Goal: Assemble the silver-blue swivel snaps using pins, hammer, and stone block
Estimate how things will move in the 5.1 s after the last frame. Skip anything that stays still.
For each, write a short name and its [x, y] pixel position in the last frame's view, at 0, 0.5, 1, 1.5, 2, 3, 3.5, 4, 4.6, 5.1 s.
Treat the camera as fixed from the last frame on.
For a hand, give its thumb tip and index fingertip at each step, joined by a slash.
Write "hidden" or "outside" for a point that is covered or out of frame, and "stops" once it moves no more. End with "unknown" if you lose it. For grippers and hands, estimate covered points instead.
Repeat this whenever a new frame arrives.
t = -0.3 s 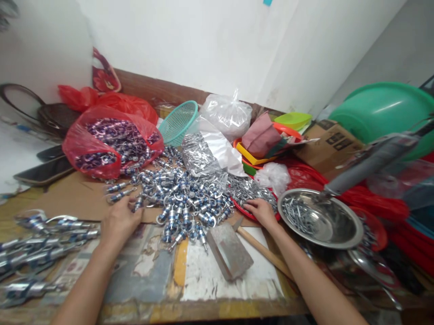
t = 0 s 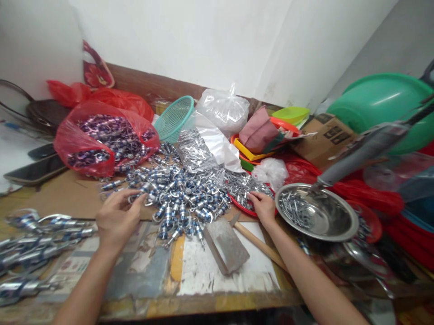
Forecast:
wooden-handled hammer: [258, 244] [258, 244] [258, 244] [258, 244] [258, 244] [258, 244] [258, 244] [258, 242] [262, 263] [263, 242]
silver-blue swivel snap: [136, 198] [217, 243] [219, 251] [218, 255] [221, 260] [220, 257] [219, 259] [220, 257] [219, 258] [220, 249]
left hand: [148, 198]/[146, 194] [213, 244]/[217, 241] [215, 242]/[217, 244] [217, 246]/[215, 241] [220, 247]/[210, 223] [220, 252]/[211, 219] [220, 253]/[211, 219] [220, 251]/[211, 219] [222, 253]/[210, 218] [217, 245]/[217, 239]
right hand: [250, 194]/[248, 193] [223, 241]/[226, 225] [227, 262]/[224, 247] [227, 261]/[217, 251] [253, 203]/[251, 202] [246, 199]/[246, 197] [221, 246]/[217, 250] [252, 240]/[250, 231] [264, 274]/[247, 249] [258, 236]/[252, 229]

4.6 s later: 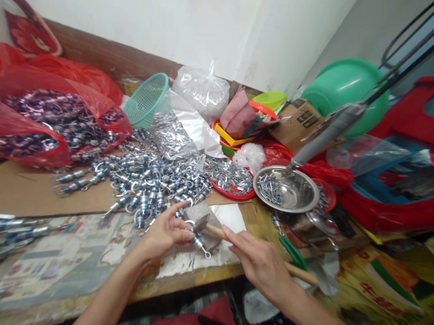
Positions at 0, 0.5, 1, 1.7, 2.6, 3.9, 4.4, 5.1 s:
wooden-handled hammer: [234, 238] [238, 220] [252, 230] [252, 230] [252, 230] [252, 230] [235, 223] [235, 224]
silver-blue swivel snap: [197, 240] [198, 232] [203, 233] [198, 230] [199, 238] stops
left hand: [199, 234]/[189, 204] [195, 228]/[195, 223] [198, 233]/[203, 231] [197, 234]/[202, 225] [199, 233]/[189, 213] [197, 235]/[190, 206] stops
right hand: [239, 249]/[223, 228] [236, 217]/[231, 211] [228, 190]/[227, 180] [202, 232]/[198, 230] [216, 220]/[210, 218] [195, 229]/[187, 229] [237, 227]/[236, 223] [241, 246]/[231, 224]

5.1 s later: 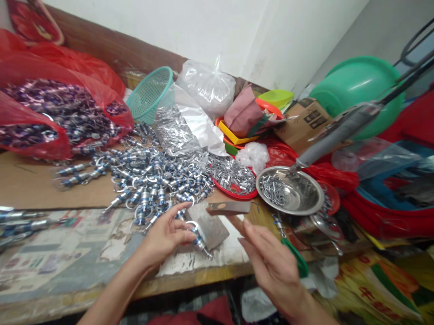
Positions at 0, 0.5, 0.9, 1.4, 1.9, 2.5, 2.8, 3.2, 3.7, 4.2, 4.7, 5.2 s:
wooden-handled hammer: [241, 227] [242, 222] [254, 230] stops
silver-blue swivel snap: [199, 241] [200, 240] [204, 234] [205, 235] [202, 233] [206, 238] [204, 240] [197, 237] [197, 243] [196, 241] [199, 239] [200, 239]
small silver pin: hidden hidden hidden hidden hidden hidden hidden hidden hidden [216, 224] [198, 228] [196, 228]
left hand: [198, 234]/[191, 205] [197, 234]/[196, 222] [198, 231]/[200, 234] [199, 234]/[203, 230] [200, 236]/[205, 231] [201, 240]/[206, 237] [199, 241]/[205, 244] [201, 244]/[194, 220] [199, 241]/[193, 214] [198, 243]/[189, 219] [200, 243]/[189, 223] [200, 242]/[189, 223]
right hand: [243, 248]/[234, 225] [240, 231]/[234, 214] [238, 187]/[237, 185] [233, 186]/[230, 183] [206, 228]/[212, 219] [217, 254]/[204, 248] [218, 257]/[203, 250] [204, 248]/[197, 240] [239, 185]/[234, 180] [216, 224]/[214, 227] [199, 234]/[197, 235] [198, 229]/[196, 230]

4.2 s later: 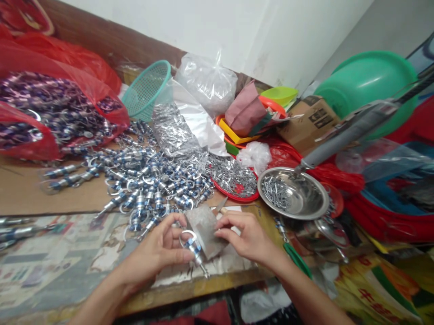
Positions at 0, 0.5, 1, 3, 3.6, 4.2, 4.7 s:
silver-blue swivel snap: hidden hidden hidden hidden [197, 234] [204, 239] [204, 246]
small silver pin: [216, 231] [197, 235] [195, 234] hidden hidden hidden hidden
right hand: [216, 231]/[215, 234] [198, 241]/[196, 242] [197, 235]/[195, 236] [226, 185]/[228, 177] [238, 182]/[237, 182] [215, 198]/[215, 193] [202, 231]/[200, 218]

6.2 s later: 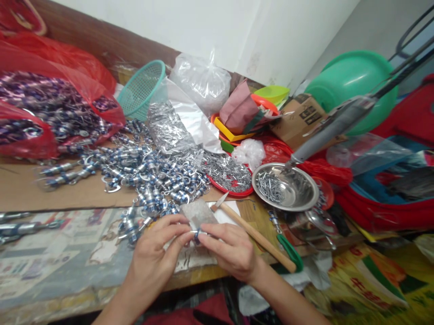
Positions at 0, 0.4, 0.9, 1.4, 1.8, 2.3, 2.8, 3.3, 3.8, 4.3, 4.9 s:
silver-blue swivel snap: [197, 236] [196, 246] [192, 236] [187, 235] [196, 227] [196, 232] [197, 230] [200, 229] [200, 239] [195, 238] [195, 236]
left hand: [190, 233]/[194, 234] [190, 238]/[196, 239] [190, 240]/[179, 209] [191, 237]/[182, 205] [195, 227]/[194, 213] [198, 237]/[196, 226] [193, 231]/[197, 233] [196, 229]/[203, 232] [202, 245]/[195, 216] [198, 242]/[175, 207] [195, 230]/[180, 204]
right hand: [212, 245]/[196, 241] [202, 251]/[194, 244] [195, 241]/[191, 237] [196, 235]/[190, 224] [207, 230]/[196, 227] [209, 232]/[200, 233] [205, 232]/[198, 232] [206, 230]/[204, 233] [200, 229]/[215, 212] [197, 231]/[212, 218] [233, 182]/[226, 182]

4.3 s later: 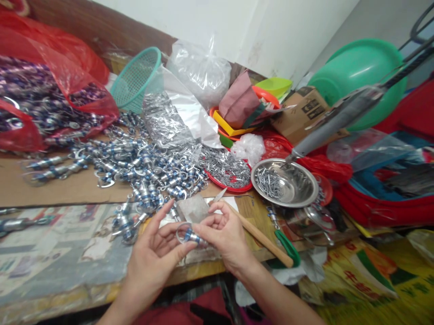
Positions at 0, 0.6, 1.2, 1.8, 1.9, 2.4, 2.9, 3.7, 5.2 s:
wooden-handled hammer: [252, 230] [252, 230] [252, 230] [252, 230] [252, 230] [252, 230] [252, 230] [241, 220] [240, 236]
small silver pin: hidden hidden [220, 187] [186, 222] [184, 221] [182, 219] [188, 221] [197, 224] hidden
left hand: [194, 239]/[171, 203] [190, 226]/[176, 200] [188, 227]/[177, 199] stops
right hand: [193, 228]/[209, 214] [231, 178]/[224, 178] [223, 187]/[219, 187] [189, 226]/[183, 226] [187, 225]/[181, 222] [191, 223]/[186, 220] [193, 222]/[192, 224] [236, 222]/[234, 217] [201, 237]/[188, 236]

